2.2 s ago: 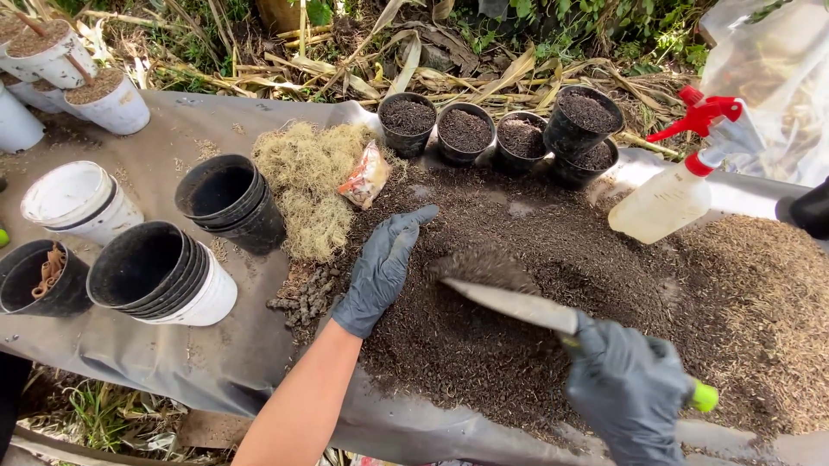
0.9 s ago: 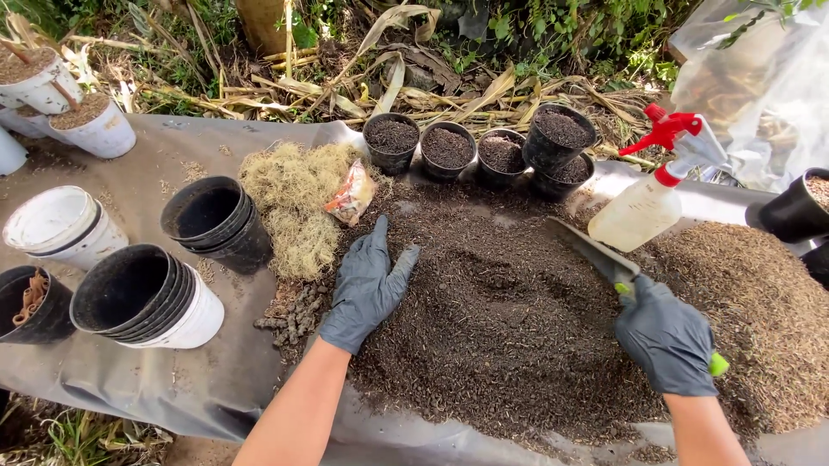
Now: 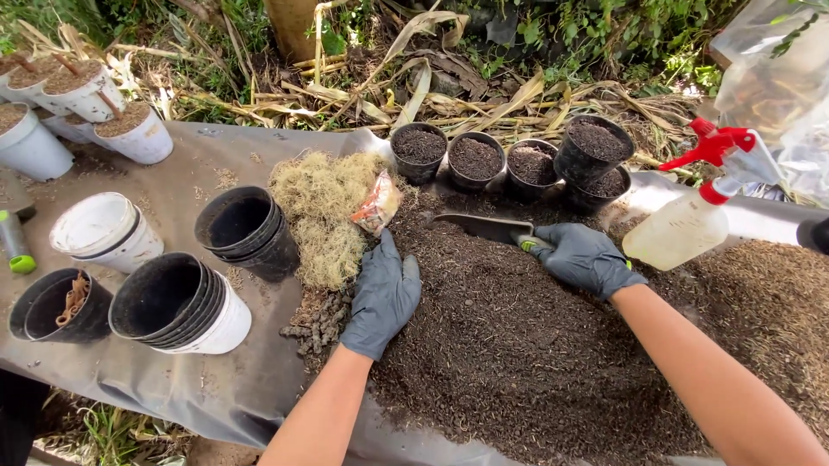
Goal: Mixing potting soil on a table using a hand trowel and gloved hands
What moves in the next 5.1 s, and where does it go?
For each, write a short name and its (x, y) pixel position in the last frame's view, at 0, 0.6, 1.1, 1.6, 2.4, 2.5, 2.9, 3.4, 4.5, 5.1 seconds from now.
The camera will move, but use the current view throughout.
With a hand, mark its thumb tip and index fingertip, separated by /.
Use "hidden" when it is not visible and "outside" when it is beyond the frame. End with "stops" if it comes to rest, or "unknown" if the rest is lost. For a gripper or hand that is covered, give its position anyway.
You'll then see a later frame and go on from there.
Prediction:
hand trowel with green handle: (518, 233) (632, 274) (652, 328) (600, 290) (712, 358) (719, 382) (647, 356) (596, 243) (671, 319) (558, 351)
left hand: (414, 257)/(387, 231) (389, 247)/(393, 224) (482, 299)/(436, 239) (462, 267)/(459, 215) (468, 305)/(482, 268) (509, 302)/(514, 264) (484, 313)/(497, 289) (436, 267)/(441, 231) (454, 303)/(461, 269) (434, 295)/(455, 265)
right hand: (530, 249)/(526, 236) (647, 294)/(638, 278) (665, 365)/(662, 369) (627, 310)/(622, 282) (753, 380)/(728, 339) (763, 409)/(741, 369) (674, 377)/(663, 366) (606, 267)/(605, 243) (688, 337)/(687, 312) (593, 362)/(578, 340)

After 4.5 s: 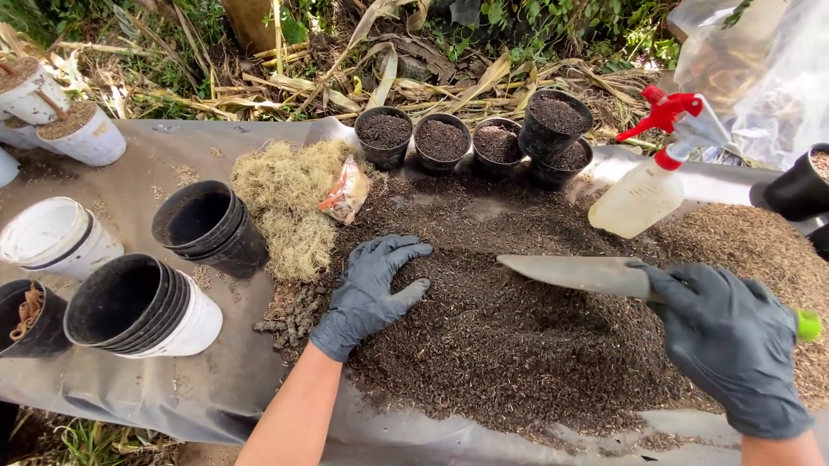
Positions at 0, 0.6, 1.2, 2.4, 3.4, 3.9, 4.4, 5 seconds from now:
hand trowel with green handle: (635, 281) (531, 321) (601, 352) (681, 307) (621, 242) (566, 247) (634, 301) (629, 348)
left hand: (427, 283)/(432, 249) (407, 276)/(426, 246) (414, 269)/(426, 248) (412, 268)/(425, 249) (413, 269)/(427, 247) (400, 260)/(406, 216) (405, 266)/(415, 228) (404, 268)/(417, 236)
right hand: (650, 296)/(648, 273) (564, 328)/(549, 309) (635, 368)/(623, 351) (680, 334)/(696, 334) (631, 255)/(632, 245) (581, 260)/(565, 240) (676, 309)/(648, 290) (658, 374)/(646, 351)

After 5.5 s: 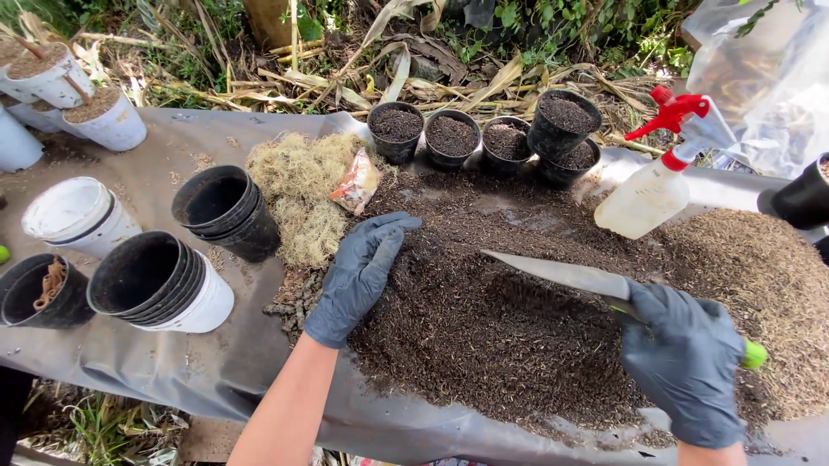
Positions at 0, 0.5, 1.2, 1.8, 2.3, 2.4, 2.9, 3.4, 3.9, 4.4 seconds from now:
hand trowel with green handle: (611, 289) (640, 303) (615, 261) (558, 238) (589, 290) (579, 315) (621, 312) (493, 311) (512, 329) (568, 350)
left hand: (396, 232)/(418, 221) (416, 336)/(352, 271) (422, 271)/(428, 203) (462, 214)/(463, 218) (441, 237)/(461, 223) (450, 253)/(462, 238) (421, 260)/(459, 239) (407, 216)/(435, 209) (409, 217)/(443, 216) (413, 223)/(444, 222)
right hand: (634, 307)/(620, 290) (642, 322)/(646, 306) (626, 293)/(619, 275) (568, 267)/(567, 241) (595, 314)/(606, 315) (592, 338)/(591, 313) (630, 337)/(630, 311) (517, 331)/(517, 323) (544, 351)/(527, 319) (582, 371)/(580, 341)

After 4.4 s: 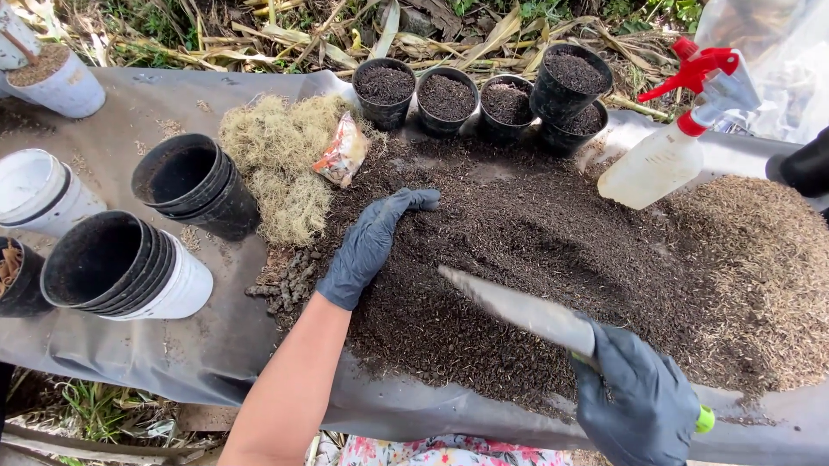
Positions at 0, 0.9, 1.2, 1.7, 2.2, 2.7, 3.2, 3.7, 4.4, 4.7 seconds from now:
hand trowel with green handle: (570, 331) (610, 311) (496, 386) (623, 329) (621, 340) (555, 264) (600, 298) (592, 263) (512, 185) (584, 186)
left hand: (404, 198)/(438, 196) (403, 195)/(438, 193) (401, 194)/(436, 193) (403, 195)/(435, 197) (416, 202)/(439, 194) (478, 292)/(449, 180) (436, 268)/(438, 230) (401, 192)/(416, 177) (395, 196)/(398, 177) (391, 184)/(408, 174)
right hand: (583, 352)/(583, 322) (629, 327)/(629, 303) (539, 415)/(515, 373) (617, 350)/(630, 324) (621, 345)/(639, 334) (579, 280)/(571, 253) (632, 321)/(611, 285) (623, 285)/(616, 278) (520, 200)/(520, 191) (594, 188)/(606, 214)

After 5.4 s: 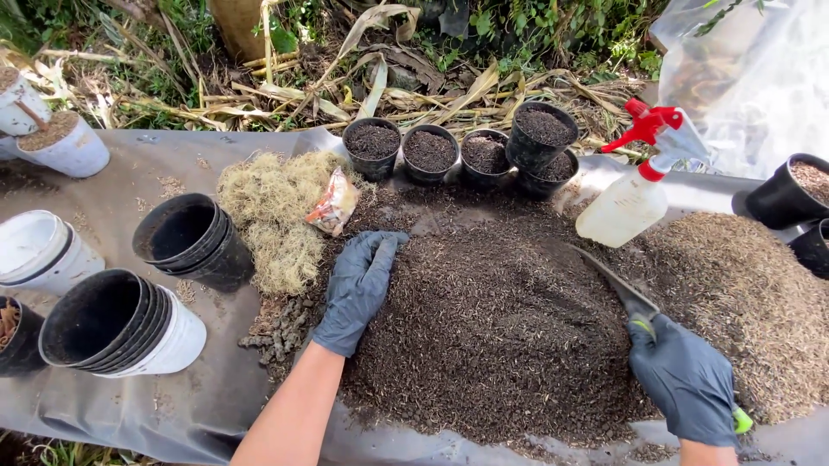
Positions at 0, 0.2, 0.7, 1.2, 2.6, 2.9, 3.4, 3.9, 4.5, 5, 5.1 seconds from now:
hand trowel with green handle: (640, 311) (624, 289) (546, 248) (581, 327) (553, 326) (606, 259) (511, 225) (559, 231) (596, 285) (565, 299) (598, 302)
left hand: (389, 240)/(406, 236) (387, 241)/(405, 238) (388, 239)/(406, 239) (391, 241)/(408, 239) (428, 288)/(435, 260) (409, 287)/(420, 230) (385, 232)/(385, 212) (385, 244)/(383, 206) (414, 259)/(419, 235) (436, 287)/(446, 247) (439, 296)/(447, 252)
right hand: (631, 312)/(644, 345) (628, 312)/(627, 295) (561, 265)/(560, 250) (598, 348)/(594, 334) (571, 339)/(553, 309) (609, 271)/(614, 278) (518, 235)/(516, 220) (572, 241)/(581, 263) (590, 304)/(597, 305) (602, 310)/(563, 273) (627, 310)/(600, 279)

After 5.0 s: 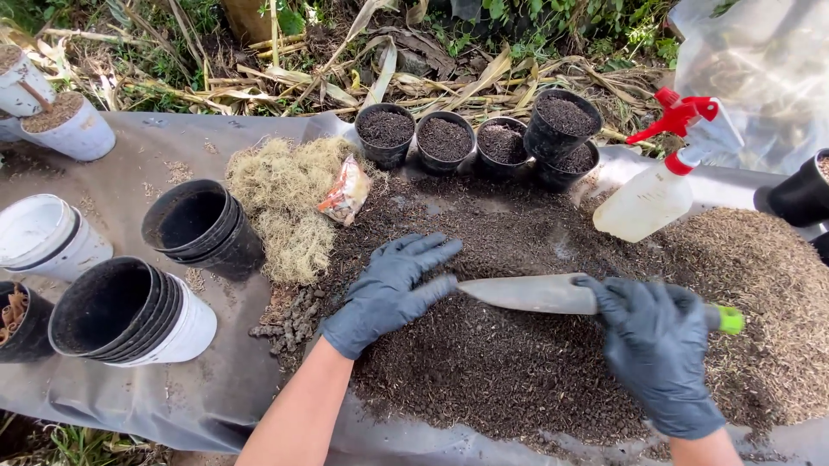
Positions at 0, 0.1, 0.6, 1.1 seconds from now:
hand trowel with green handle: (583, 295) (616, 298) (589, 347) (610, 356)
left hand: (454, 281)/(463, 239) (455, 290)/(463, 244) (440, 307)/(461, 245) (460, 363)/(469, 247)
right hand: (621, 307)/(582, 268) (646, 307)/(620, 275) (616, 366)/(610, 332) (621, 372)/(621, 363)

